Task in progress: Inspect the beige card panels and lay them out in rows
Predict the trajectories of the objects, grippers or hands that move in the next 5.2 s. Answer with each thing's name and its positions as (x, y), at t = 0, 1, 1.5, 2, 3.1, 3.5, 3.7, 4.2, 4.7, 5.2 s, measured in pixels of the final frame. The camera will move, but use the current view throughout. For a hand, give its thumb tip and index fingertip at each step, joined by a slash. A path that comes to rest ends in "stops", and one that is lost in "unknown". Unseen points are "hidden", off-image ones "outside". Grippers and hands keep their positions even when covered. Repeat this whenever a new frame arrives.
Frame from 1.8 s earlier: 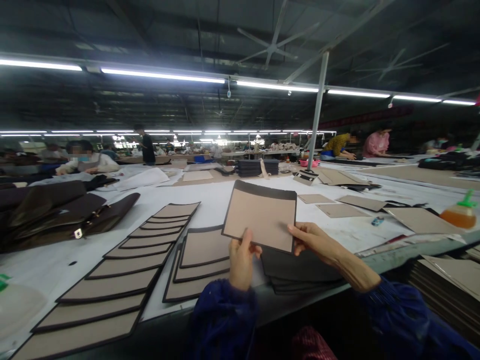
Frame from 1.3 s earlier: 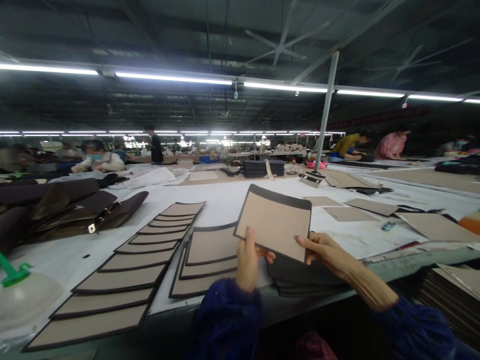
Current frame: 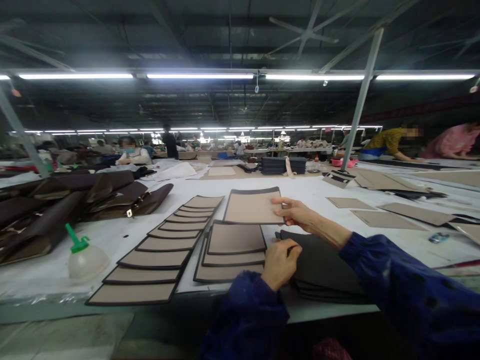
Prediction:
beige panel with black border: (253, 206) (236, 229) stops
beige card sheet: (386, 220) (386, 220) (386, 220) hidden (318, 236) (338, 231) (308, 213) (322, 221) (335, 254) (335, 260)
left hand: (299, 246)/(304, 253) (301, 253)/(307, 256) (302, 258)/(306, 251) (303, 257)/(304, 252) (294, 241)/(295, 238) (287, 236)/(287, 238) (281, 231)/(277, 232) (287, 234)/(284, 236) (298, 245)/(294, 253) (296, 251)/(293, 258)
right hand: (274, 211)/(271, 201) (258, 233)/(258, 224) (370, 228)/(377, 216) unknown

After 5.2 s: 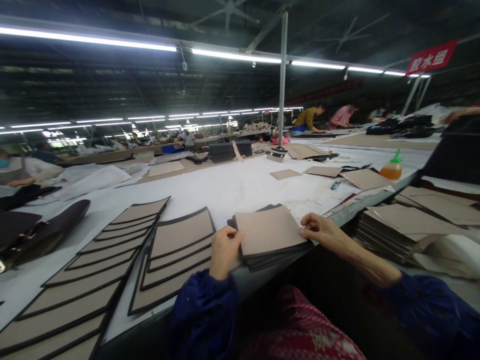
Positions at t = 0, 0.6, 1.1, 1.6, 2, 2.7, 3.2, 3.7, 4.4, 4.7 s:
beige card sheet: (269, 230) (268, 232) (269, 232) (268, 234) (267, 234) (269, 233) (269, 211) (257, 202) (262, 220) (264, 222)
black backing sheet: (273, 252) (273, 252) (273, 252) (273, 252) (273, 252) (262, 213) (268, 208) (256, 200) (263, 218) (264, 220)
left hand: (241, 232)/(239, 240) (240, 232)/(239, 240) (239, 234)/(239, 240) (239, 235)/(239, 241) (238, 236)/(237, 237) (241, 239)/(257, 241) (231, 224)/(235, 217) (243, 221)/(245, 223) (246, 224)/(247, 230) (246, 226)/(250, 230)
right hand: (300, 232)/(302, 227) (299, 236)/(300, 234) (300, 237)/(295, 239) (302, 238)/(294, 241) (300, 242)/(294, 243) (281, 205)/(281, 205) (286, 207)/(280, 202) (275, 202)/(272, 193) (252, 183)/(255, 185) (249, 184)/(256, 184)

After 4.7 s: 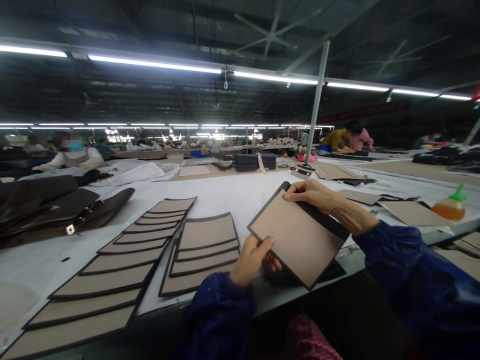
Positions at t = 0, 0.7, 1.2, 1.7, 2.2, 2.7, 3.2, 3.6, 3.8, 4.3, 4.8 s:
beige card sheet: (296, 237) (295, 237) (265, 212) (269, 212) (284, 221) (282, 221) (280, 226) (283, 230) (280, 229) (264, 212) (272, 218)
black backing sheet: (298, 235) (296, 235) (265, 210) (269, 210) (286, 220) (284, 219) (282, 225) (285, 228) (282, 227) (264, 210) (272, 216)
left hand: (276, 238)/(277, 242) (273, 235)/(275, 241) (252, 223)/(252, 228) (255, 224)/(254, 228) (263, 230)/(264, 235) (262, 229)/(262, 237) (261, 228)/(258, 235) (261, 228)/(259, 237) (260, 228)/(258, 236) (250, 222)/(251, 227) (242, 220)/(263, 233)
right hand: (283, 197)/(289, 198) (280, 198)/(288, 201) (306, 196)/(300, 192) (311, 189)/(303, 185) (298, 206)/(299, 208) (294, 206)/(304, 209) (292, 211)/(298, 211) (296, 214)/(300, 218) (293, 212)/(298, 214) (292, 228)/(284, 213) (295, 237)/(289, 223)

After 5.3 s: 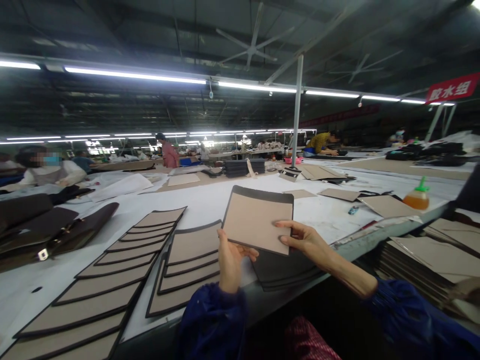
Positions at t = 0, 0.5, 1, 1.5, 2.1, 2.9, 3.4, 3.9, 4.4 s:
beige card sheet: (259, 222) (258, 222) (259, 222) (263, 230) (266, 225) (268, 229) (270, 226) (237, 208) (194, 234)
black backing sheet: (259, 220) (258, 220) (259, 220) (263, 228) (266, 223) (269, 227) (271, 223) (237, 206) (194, 233)
left hand: (222, 227)/(249, 231) (236, 227)/(252, 242) (236, 227)/(248, 243) (232, 229)/(252, 241) (229, 229)/(244, 243) (247, 230)/(254, 237) (249, 232)/(258, 245) (251, 232)/(252, 230) (261, 249)/(263, 257)
right hand: (279, 238)/(274, 225) (280, 240)/(276, 226) (278, 244)/(274, 231) (289, 243)/(281, 230) (284, 245)/(280, 231) (296, 210)/(299, 223) (292, 211)/(299, 218) (262, 214)/(262, 206) (221, 231)/(219, 225)

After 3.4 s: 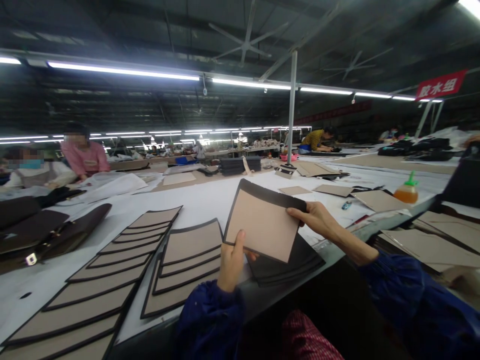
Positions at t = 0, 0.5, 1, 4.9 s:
beige card sheet: (263, 224) (238, 205) (195, 233) (195, 235)
black backing sheet: (264, 221) (238, 203) (195, 232) (195, 234)
beige card sheet: (381, 201) (381, 201) (381, 201) (259, 205)
left hand: (243, 231)/(253, 243) (246, 230)/(247, 228) (257, 246)/(258, 255) (233, 237)/(237, 240)
right hand: (286, 208)/(293, 215) (257, 212)/(257, 204) (217, 230)/(214, 224) unknown

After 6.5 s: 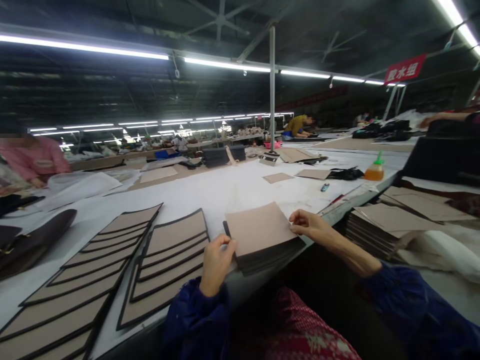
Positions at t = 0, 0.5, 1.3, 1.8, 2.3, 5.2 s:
beige card sheet: (259, 228) (260, 234) (260, 237) (261, 237) (259, 238) (264, 234)
left hand: (234, 239)/(233, 250) (236, 247)/(235, 257) (237, 249)/(234, 259) (238, 248)/(234, 259) (236, 251)/(233, 257) (242, 251)/(253, 252)
right hand: (289, 228)/(291, 222) (289, 233)/(290, 228) (292, 235)/(285, 236) stops

